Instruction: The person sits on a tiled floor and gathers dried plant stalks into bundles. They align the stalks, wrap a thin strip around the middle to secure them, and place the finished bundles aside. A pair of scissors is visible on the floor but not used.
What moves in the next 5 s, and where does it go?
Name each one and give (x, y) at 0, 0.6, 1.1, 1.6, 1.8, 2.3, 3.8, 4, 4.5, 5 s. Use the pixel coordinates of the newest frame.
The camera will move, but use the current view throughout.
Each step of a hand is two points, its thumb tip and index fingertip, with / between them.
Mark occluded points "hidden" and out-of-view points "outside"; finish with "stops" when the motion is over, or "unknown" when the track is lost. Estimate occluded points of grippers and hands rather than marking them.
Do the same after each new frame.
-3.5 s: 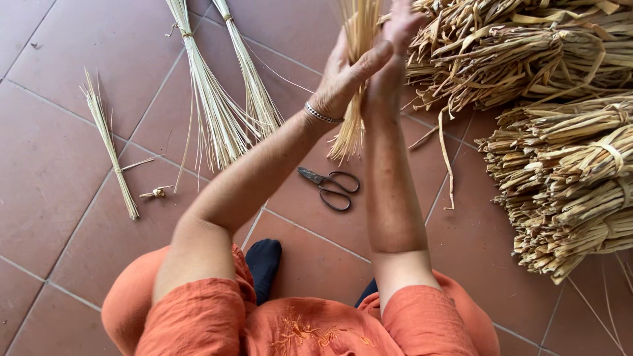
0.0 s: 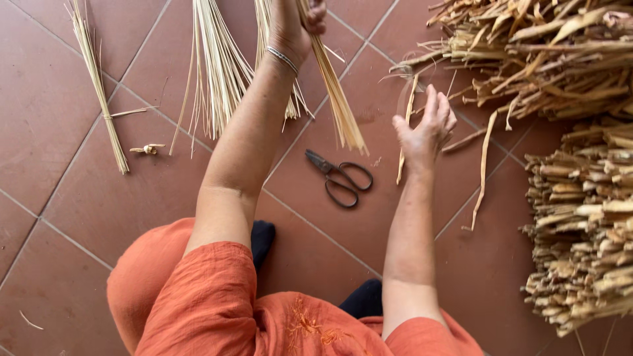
large loose straw bundle: (326, 69) (362, 46) (336, 97) (107, 10) outside outside outside outside outside outside
left hand: outside (360, 19)/(367, 23) (300, 67)/(330, 62) (92, 40)/(129, 35) (99, 99)/(116, 90) outside outside outside outside outside
right hand: (400, 116)/(427, 89) (373, 108)/(381, 103) (367, 174)/(349, 187) (234, 193)/(251, 216) (131, 196)/(167, 205) outside outside outside outside outside

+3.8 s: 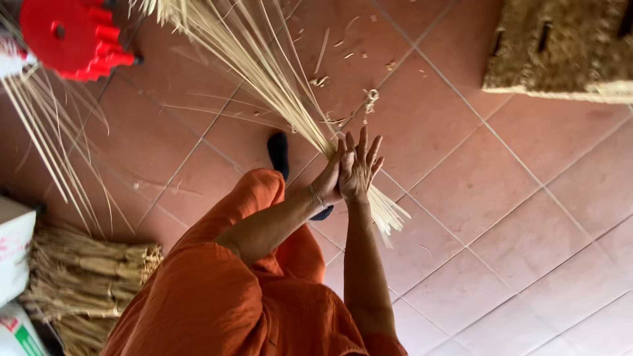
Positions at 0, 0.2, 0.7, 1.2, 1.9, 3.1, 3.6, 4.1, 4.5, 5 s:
large loose straw bundle: (277, 96) (223, 73) (82, 109) (75, 128) (86, 124) (92, 125) (76, 127) (57, 142) (58, 199) (66, 194)
tied golden straw bundle: outside outside outside outside outside outside outside (33, 50) (47, 174) (69, 173)
left hand: (338, 138)/(359, 138) (284, 102)/(312, 104) (152, 58)/(182, 45) (110, 96)/(129, 82) (129, 95)/(146, 79) (133, 98)/(150, 84) (128, 89)/(143, 72) (103, 93)/(125, 76) (79, 162)/(91, 155) (84, 170)/(97, 164)
right hand: (343, 155)/(346, 135) (281, 122)/(289, 98) (181, 33)/(180, 25) outside outside outside outside (97, 47)/(85, 40) (102, 107)/(102, 104) outside

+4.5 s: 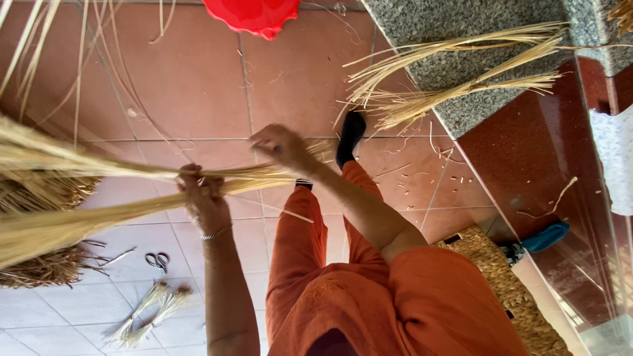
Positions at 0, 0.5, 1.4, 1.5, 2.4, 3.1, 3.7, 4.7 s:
large loose straw bundle: (139, 210) (137, 192) (205, 71) (193, 76) (123, 197) (175, 313) outside (129, 348)
tied golden straw bundle: (139, 170) (144, 153) (235, 63) (221, 66) (106, 179) (154, 307) outside (110, 349)
slim tied straw bundle: (445, 44) (445, 44) (229, 72) (216, 76) hidden hidden hidden hidden
red plastic stool: (252, 14) (252, 14) (252, 14) (252, 14) outside (240, 40) (181, 257) (192, 281)
left hand: (181, 174)/(194, 168) (166, 168)/(180, 164) (251, 113)/(262, 113) (239, 115)/(248, 123) (122, 178)/(125, 170) (173, 292)/(174, 284) outside (130, 330)/(129, 326)
right hand: (251, 147)/(250, 138) (395, 50)/(410, 79) (282, 165)/(279, 165) (279, 170)/(274, 170) outside (294, 45)/outside (202, 191)/(205, 164) (168, 217)/(168, 207)

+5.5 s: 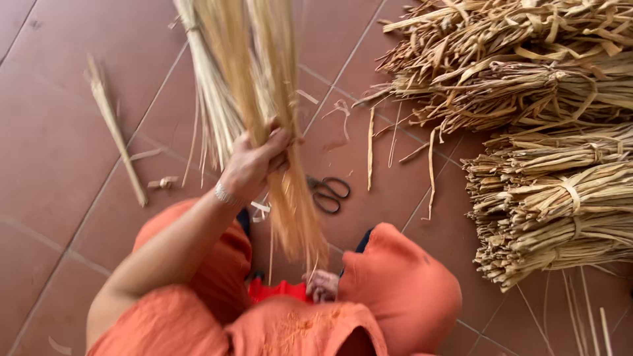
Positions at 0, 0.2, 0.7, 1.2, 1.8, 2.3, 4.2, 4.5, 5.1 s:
large loose straw bundle: (242, 89) (249, 100) (259, 181) (240, 181) (174, 155) (154, 160) (207, 210) (214, 209) (216, 216)
tied golden straw bundle: (280, 84) (285, 96) (300, 179) (319, 169) (267, 140) (255, 139) (242, 195) (242, 192) (234, 204)
slim tied straw bundle: hidden hidden hidden (283, 260) (257, 201) (229, 188) (304, 190) (232, 223) (203, 244)
thin binding strip: hidden hidden hidden (318, 171) (284, 177) (279, 179) (256, 207) (264, 215) hidden
left hand: (285, 129)/(295, 134) (289, 129)/(296, 118) (287, 192)/(306, 188) (245, 176)/(280, 156) (210, 166)/(231, 155) (191, 167)/(208, 149) (178, 147)/(179, 163) (195, 151)/(195, 165) unknown
right hand: (382, 268)/(385, 269) (405, 268)/(408, 269) (420, 245)/(426, 209) (316, 209)/(323, 194) (297, 202)/(296, 194) (292, 198)/(288, 193) (320, 166)/(319, 164) (284, 199)/(280, 185) (257, 239)/(263, 241)

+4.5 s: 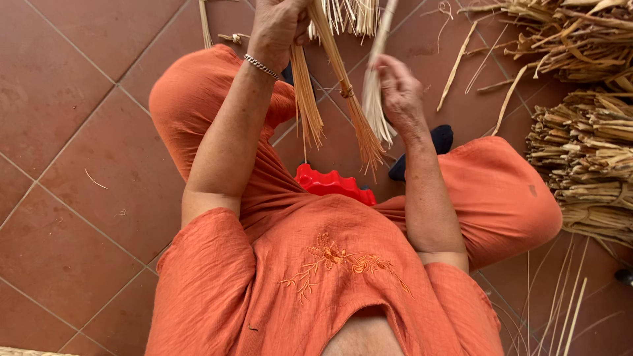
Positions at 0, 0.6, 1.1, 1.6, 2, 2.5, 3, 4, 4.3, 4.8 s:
large loose straw bundle: (300, 69) (306, 73) (312, 76) (315, 63) (321, 84) (318, 79) (312, 77) (315, 67) (330, 76) (307, 70)
tied golden straw bundle: (334, 59) (320, 71) (341, 67) (348, 77) (347, 84) (337, 83) (336, 80) (341, 76) (349, 99) (332, 80)
slim tied straw bundle: (379, 49) (354, 56) stops
thin binding strip: (347, 91) hidden hidden (357, 121) (352, 118) (345, 113) (354, 112) (364, 109) (365, 122) (329, 121)
right hand: (382, 75)/(374, 63) (333, 114)/(334, 120) (362, 108)/(343, 134) (364, 108)/(344, 118) (358, 102)/(340, 120) (356, 111)/(341, 114) (372, 100)/(374, 121) (378, 96)/(381, 118) (386, 92)/(385, 110) (336, 117)/(336, 122)

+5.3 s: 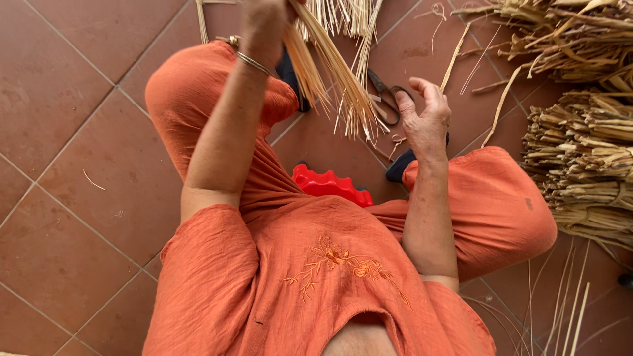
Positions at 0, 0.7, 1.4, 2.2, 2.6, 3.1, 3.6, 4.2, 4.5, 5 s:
large loose straw bundle: (322, 40) outside (464, 15) (518, 61) (508, 59) (506, 65) (601, 70) outside outside outside
tied golden straw bundle: (344, 52) (356, 3) hidden hidden hidden hidden hidden hidden hidden hidden
slim tied straw bundle: (368, 40) (368, 40) (368, 40) (368, 40) (368, 40) outside outside outside outside outside
thick pale straw bundle: (326, 15) (326, 15) (326, 15) (326, 15) outside outside stops
medium pale straw bundle: (356, 18) (356, 18) (356, 18) (348, 4) outside outside stops
thin short straw bundle: (202, 22) (202, 22) (202, 22) (202, 22) (151, 14) (121, 9) stops
right hand: (393, 99)/(408, 83) (357, 78)/(361, 62) (403, 77)/(397, 85) (414, 118)/(408, 124) (412, 115)/(406, 122) (416, 110)/(410, 115) (501, 78)/(490, 77) (410, 57)/(401, 55) (407, 46)/(407, 41) (386, 47)/(382, 34)

